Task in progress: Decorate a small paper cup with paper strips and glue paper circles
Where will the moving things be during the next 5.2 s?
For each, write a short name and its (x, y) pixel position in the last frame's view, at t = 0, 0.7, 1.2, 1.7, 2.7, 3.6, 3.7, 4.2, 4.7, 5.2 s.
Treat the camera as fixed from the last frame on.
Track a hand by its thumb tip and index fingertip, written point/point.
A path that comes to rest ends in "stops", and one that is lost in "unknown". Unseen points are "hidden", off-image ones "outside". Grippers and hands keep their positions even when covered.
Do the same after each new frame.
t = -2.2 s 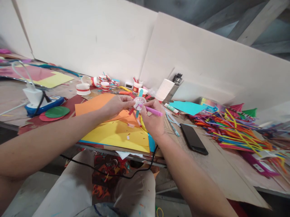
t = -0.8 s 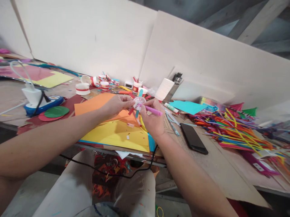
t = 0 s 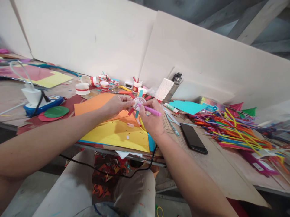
small paper cup with colored strips and white circle: (139, 103) (139, 103) (139, 103) (139, 103) (139, 104) (140, 105) (140, 105) (140, 105) (139, 103) (138, 96)
pink marker pen: (151, 110) (151, 110) (149, 112) (150, 112) (152, 110) (152, 110) (152, 110) (153, 110) (164, 106) (154, 106)
left hand: (138, 102)/(132, 107) (138, 101)/(134, 106) (138, 101)/(133, 106) (138, 101)/(133, 107) (138, 101)/(133, 106) (138, 102)/(134, 108) (139, 102)/(134, 108) (138, 103)/(135, 108) (136, 99)/(132, 102) (135, 95)/(134, 95)
right hand: (142, 106)/(143, 108) (141, 106)/(143, 108) (139, 106)/(140, 110) (140, 106)/(142, 109) (142, 105)/(144, 108) (142, 104)/(144, 107) (142, 104)/(144, 107) (143, 105)/(144, 107) (156, 99)/(156, 101) (146, 97)/(144, 97)

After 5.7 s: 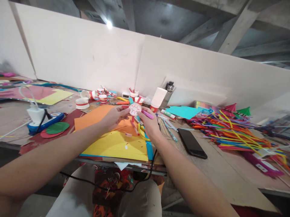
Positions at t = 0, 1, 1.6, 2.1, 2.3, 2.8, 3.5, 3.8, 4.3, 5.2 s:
pink marker pen: (147, 114) (147, 117) (146, 118) (144, 120) (144, 120) (144, 120) (144, 120) (147, 118) (147, 118) (144, 119)
left hand: (132, 109)/(133, 110) (131, 109)/(131, 111) (130, 108)/(130, 110) (131, 108)/(130, 110) (131, 108)/(131, 110) (131, 109)/(131, 112) stops
right hand: (138, 112)/(138, 108) (141, 111)/(140, 112) (139, 112)/(139, 115) (138, 114)/(137, 116) (137, 114)/(137, 117) (136, 115)/(136, 118) (137, 114)/(137, 115) (141, 112)/(140, 113) (140, 112)/(140, 113) (137, 114)/(138, 116)

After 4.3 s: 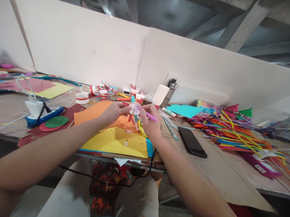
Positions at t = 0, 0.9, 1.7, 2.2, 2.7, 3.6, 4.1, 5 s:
small paper cup with colored strips and white circle: (135, 109) (135, 109) (135, 109) (134, 108) (132, 105) (127, 105) (132, 109) (130, 105)
pink marker pen: (148, 115) (146, 116) (145, 116) (147, 116) (154, 112) (132, 123) stops
left hand: (133, 107)/(132, 110) (134, 108)/(132, 110) (134, 108)/(132, 110) (133, 107)/(132, 109) (130, 103)/(130, 106) (126, 100)/(125, 104) (130, 104)/(127, 105) (132, 110)/(130, 103)
right hand: (141, 109)/(141, 110) (138, 111)/(139, 112) (138, 111)/(139, 113) (140, 109)/(140, 112) (148, 105)/(146, 104) (134, 111)/(134, 111) (135, 110)/(135, 115) (133, 111)/(131, 112)

